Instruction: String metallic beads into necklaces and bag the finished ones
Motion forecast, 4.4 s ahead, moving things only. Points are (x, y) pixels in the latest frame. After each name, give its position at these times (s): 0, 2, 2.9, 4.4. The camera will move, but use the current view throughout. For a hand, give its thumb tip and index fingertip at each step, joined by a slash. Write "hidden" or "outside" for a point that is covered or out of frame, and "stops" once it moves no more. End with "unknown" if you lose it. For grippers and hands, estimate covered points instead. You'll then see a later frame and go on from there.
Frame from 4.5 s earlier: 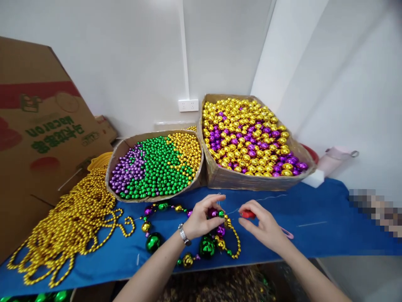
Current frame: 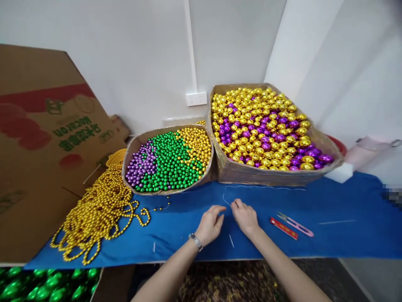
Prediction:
left hand: (222, 215)/(228, 207) (171, 220)/(175, 224) (173, 225)/(178, 229) (160, 227)/(163, 223)
right hand: (229, 207)/(230, 205) (184, 198)/(183, 194) unknown

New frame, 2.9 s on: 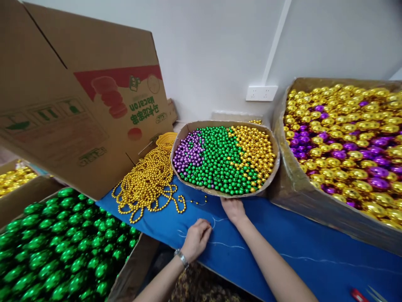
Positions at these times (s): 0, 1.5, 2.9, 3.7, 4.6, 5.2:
left hand: (211, 227)/(215, 232) (196, 222)/(198, 218) (230, 222)/(229, 220) (234, 222)/(234, 226) (236, 229)/(241, 230) (237, 229)/(239, 235)

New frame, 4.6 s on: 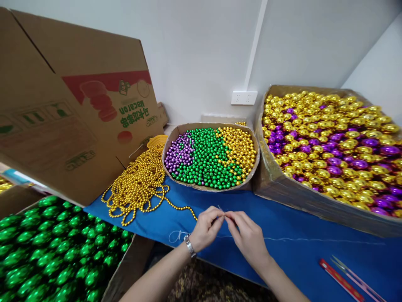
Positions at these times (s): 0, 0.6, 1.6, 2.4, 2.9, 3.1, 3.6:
left hand: (223, 217)/(228, 218) (225, 219)/(227, 224) (198, 181)/(194, 177) (198, 176)/(194, 170) stops
right hand: (228, 219)/(224, 216) (244, 211)/(240, 214) (241, 178)/(255, 171) (228, 200)/(225, 193) (205, 194)/(206, 187) (205, 195)/(207, 187) (198, 197)/(198, 188)

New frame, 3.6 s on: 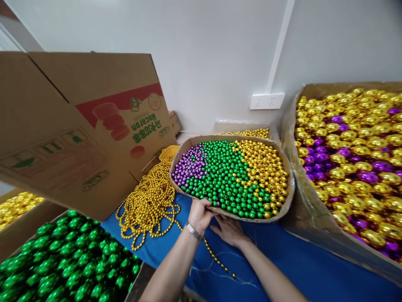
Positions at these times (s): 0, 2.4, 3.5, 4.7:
cardboard tray of small purple, green and gold beads: (231, 177) (226, 175) (232, 179) (224, 191)
left hand: (211, 202)/(206, 197) (211, 201)/(202, 190) (210, 210)/(204, 205) (225, 270)/(230, 261)
right hand: (211, 225)/(212, 211) (175, 210)/(174, 200) (190, 237)/(187, 225) (266, 254)/(266, 244)

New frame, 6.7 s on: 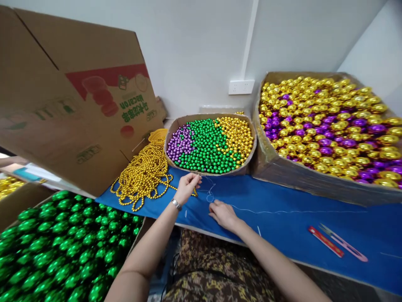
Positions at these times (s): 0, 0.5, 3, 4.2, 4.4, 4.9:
long piled strand of small gold beads: (142, 174) (145, 171) (141, 174) (147, 170) (150, 173) (146, 173)
short strand of small gold beads on white thread: hidden hidden (238, 205) (223, 217) stops
left hand: (201, 176)/(202, 179) (205, 185)/(206, 188) (199, 205)/(198, 205) (187, 211)/(190, 208) (187, 211)/(188, 210) (183, 213)/(185, 213)
right hand: (209, 213)/(208, 207) (291, 258)/(292, 266) (284, 209)/(281, 206) (264, 228)/(265, 232) (264, 230)/(265, 234) (264, 231)/(266, 234)

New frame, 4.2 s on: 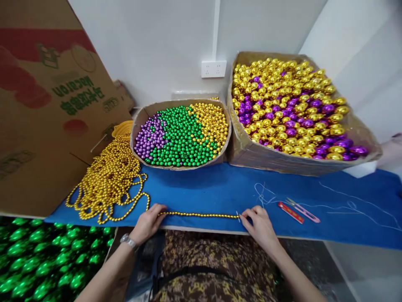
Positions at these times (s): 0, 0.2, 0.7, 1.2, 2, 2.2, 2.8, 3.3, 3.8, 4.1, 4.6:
pink thread snips: (303, 211) (303, 211) (303, 211) (303, 211) (303, 211) (303, 211) (303, 211) (293, 201) (219, 191) (242, 186) (257, 210)
long piled strand of small gold beads: (106, 178) (109, 180) (103, 182) (104, 183) (101, 181) (103, 178) (110, 174) (107, 176) (107, 179) (106, 181) (161, 175)
short strand of small gold beads on white thread: (201, 216) (205, 216) (204, 217) (201, 215) (217, 188) (225, 186) (272, 182) (283, 181) stops
left hand: (165, 214)/(168, 210) (164, 214)/(166, 212) (161, 216)/(163, 216) (162, 214)/(164, 217) (181, 192)/(181, 194) (189, 193)/(187, 196) (167, 185)/(165, 188) (172, 184)/(171, 188) (171, 183)/(170, 187) (173, 181)/(173, 183) (233, 186)/(238, 185)
right hand: (242, 214)/(243, 217) (242, 216)/(243, 218) (242, 217)/(244, 218) (242, 215)/(243, 218) (248, 180)/(244, 181) (197, 198)/(194, 190) (309, 181)/(311, 174) (300, 203)/(288, 196) (219, 193)/(219, 188) (238, 188)/(239, 183) (252, 210)/(253, 213)

